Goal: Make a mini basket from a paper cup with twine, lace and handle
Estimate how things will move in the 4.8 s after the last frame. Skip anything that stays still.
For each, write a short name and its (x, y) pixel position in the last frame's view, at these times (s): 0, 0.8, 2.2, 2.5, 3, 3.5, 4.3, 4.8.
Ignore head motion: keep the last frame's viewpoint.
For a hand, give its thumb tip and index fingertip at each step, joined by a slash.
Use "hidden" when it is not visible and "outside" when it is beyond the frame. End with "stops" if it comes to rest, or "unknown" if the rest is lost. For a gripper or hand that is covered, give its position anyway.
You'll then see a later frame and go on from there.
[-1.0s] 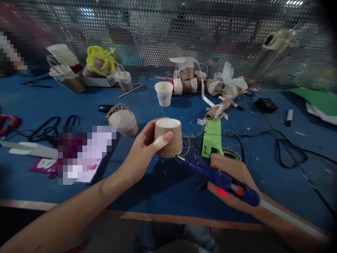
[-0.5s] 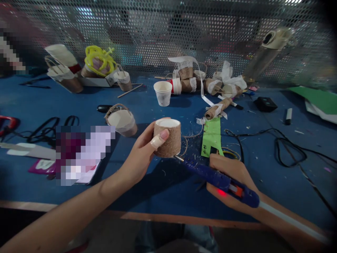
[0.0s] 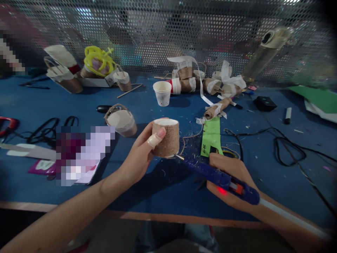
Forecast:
twine-wrapped paper cup: (166, 138) (168, 139) (174, 142) (172, 141) (175, 144) (178, 146) (181, 148) (175, 143)
blue hot glue gun: (220, 179) (221, 179) (228, 146) (234, 146) (232, 144) (229, 142) (225, 145) (227, 143)
strand of jute twine: (184, 143) (184, 143) (194, 158) (194, 158) (196, 157) (198, 157) (199, 157) (197, 153)
left hand: (165, 129)/(170, 124) (165, 128)/(171, 123) (170, 132)/(175, 132) (172, 132)/(173, 131) (173, 134)/(175, 132) (173, 136)/(178, 133) (176, 139)/(181, 131) (164, 127)/(179, 129)
right hand: (206, 178)/(222, 183) (206, 179)/(223, 184) (201, 158)/(214, 159) (204, 158)/(218, 159) (205, 155)/(219, 158) (203, 155)/(217, 157) (201, 156)/(212, 156) (208, 151)/(216, 150)

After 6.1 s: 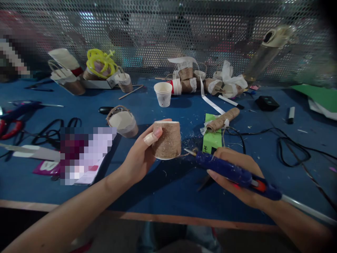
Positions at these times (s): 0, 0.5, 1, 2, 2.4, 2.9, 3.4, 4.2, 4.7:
blue hot glue gun: (233, 173) (228, 182) (227, 180) (226, 179) (226, 181) (225, 178) (226, 180) (227, 181) (241, 161)
left hand: (162, 127)/(171, 124) (163, 132)/(170, 121) (160, 131)/(169, 120) (158, 126)/(163, 114) (163, 131)/(166, 117) (159, 127)/(168, 119) (158, 127)/(165, 116) (157, 127)/(167, 119) (159, 126)/(168, 119)
right hand: (209, 171)/(219, 178) (210, 181)/(223, 186) (210, 178)/(225, 183) (210, 177)/(226, 183) (209, 181)/(224, 187) (211, 176)/(225, 185) (211, 178)/(226, 185) (211, 181)/(226, 187) (216, 165)/(222, 171)

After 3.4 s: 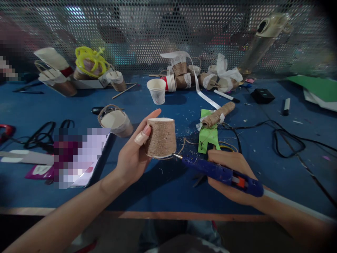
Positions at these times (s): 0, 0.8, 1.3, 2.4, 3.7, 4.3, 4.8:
twine-wrapped paper cup: (161, 138) (161, 140) (161, 138) (166, 139) (174, 144) (177, 146) (178, 147)
blue hot glue gun: (221, 174) (221, 176) (234, 155) (232, 144) (230, 142) (227, 143) (223, 145)
strand of jute twine: (185, 141) (185, 141) (185, 141) (188, 158) (194, 155) (196, 155) (197, 153)
left hand: (150, 124)/(157, 114) (149, 125)/(159, 116) (151, 124)/(161, 116) (163, 131)/(163, 123) (165, 134)/(170, 127) (166, 137)/(170, 129) (169, 137)/(173, 129)
right hand: (206, 173)/(221, 179) (206, 177)/(220, 181) (210, 160)/(216, 166) (202, 156)/(216, 161) (202, 151)/(216, 155) (200, 152)/(214, 155) (199, 151)/(209, 153)

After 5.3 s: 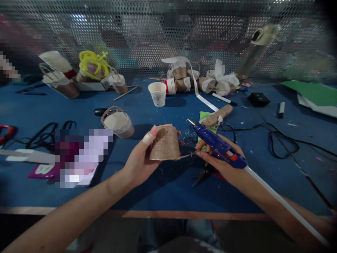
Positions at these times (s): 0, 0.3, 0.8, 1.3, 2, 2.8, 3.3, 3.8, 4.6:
twine-wrapped paper cup: (165, 143) (166, 145) (170, 147) (171, 146) (163, 141) (143, 124) (156, 138) (158, 139) (160, 142)
blue hot glue gun: (218, 145) (223, 142) (235, 143) (231, 143) (228, 161) (209, 171) (175, 143) (183, 142) (183, 142)
red and yellow scissors: (208, 173) (208, 173) (208, 173) (208, 173) (208, 173) (208, 173) (208, 173) (207, 172) (222, 177)
strand of jute twine: (189, 155) (190, 155) (194, 159) (195, 155) (187, 146) (178, 124) (186, 138) (186, 142) (187, 144)
left hand: (158, 128)/(172, 127) (161, 131)/(171, 127) (165, 134)/(171, 129) (166, 133)/(173, 130) (152, 129)/(161, 119) (134, 117)/(136, 111) (146, 128)/(150, 118) (147, 129)/(154, 120) (149, 133)/(157, 122)
right hand: (198, 152)/(201, 150) (202, 149)/(209, 150) (208, 149)/(218, 152) (206, 148)/(215, 150) (204, 166)/(210, 167) (206, 168)/(207, 167) (185, 149)/(179, 140) (218, 165)/(205, 160) (234, 175)/(220, 174)

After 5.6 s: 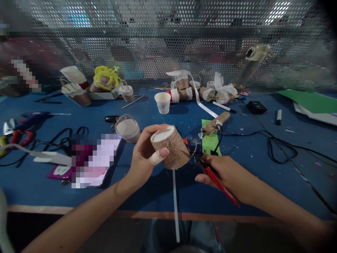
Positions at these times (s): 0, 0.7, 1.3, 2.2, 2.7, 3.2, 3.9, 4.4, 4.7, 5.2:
twine-wrapped paper cup: (171, 148) (172, 148) (172, 148) (166, 141) (159, 138) (149, 132) (163, 138) (164, 138) (166, 139) (169, 141)
blue hot glue gun: (189, 145) (189, 145) (189, 145) (189, 145) (177, 144) (184, 144) (281, 103) (225, 146) (221, 158) (222, 160)
red and yellow scissors: (211, 172) (208, 169) (211, 168) (241, 145) (236, 144) stops
strand of jute twine: (195, 146) (193, 140) hidden hidden hidden hidden hidden hidden hidden hidden
left hand: (167, 151)/(164, 131) (169, 154)/(166, 134) (169, 152)/(166, 133) (155, 130)/(165, 125) (148, 125)/(162, 124) (136, 121)/(152, 120) (155, 125)/(167, 125) (155, 125)/(168, 126) (156, 127)/(168, 126) (159, 129)/(169, 127)
right hand: (192, 178)/(203, 173) (192, 176)/(204, 175) (196, 175)/(208, 177) (244, 148)/(248, 143) (193, 160)/(186, 153) (200, 153)/(191, 139) (258, 122)/(254, 117) (212, 155)/(214, 157) (210, 164)/(214, 173) (212, 163)/(222, 171)

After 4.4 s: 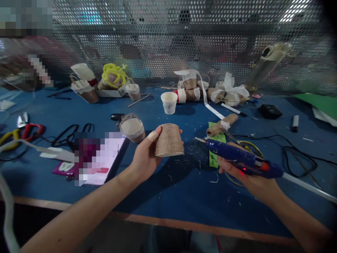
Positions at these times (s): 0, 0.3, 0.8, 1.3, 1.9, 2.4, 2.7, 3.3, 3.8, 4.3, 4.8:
blue hot glue gun: (240, 157) (236, 172) (237, 174) (237, 175) (238, 175) (238, 170) (246, 174) (242, 175) (245, 176) (244, 176) (238, 172)
left hand: (161, 127)/(174, 127) (161, 129)/(174, 127) (164, 131)/(175, 129) stops
right hand: (220, 162)/(223, 164) (218, 172)/(223, 182) (221, 171)/(232, 182) (222, 174)/(235, 183) (222, 174)/(238, 182) (224, 170)/(234, 178) (224, 170)/(238, 181) (223, 171)/(237, 182) (224, 171)/(238, 182) (224, 171)/(239, 182) (223, 169)/(235, 180)

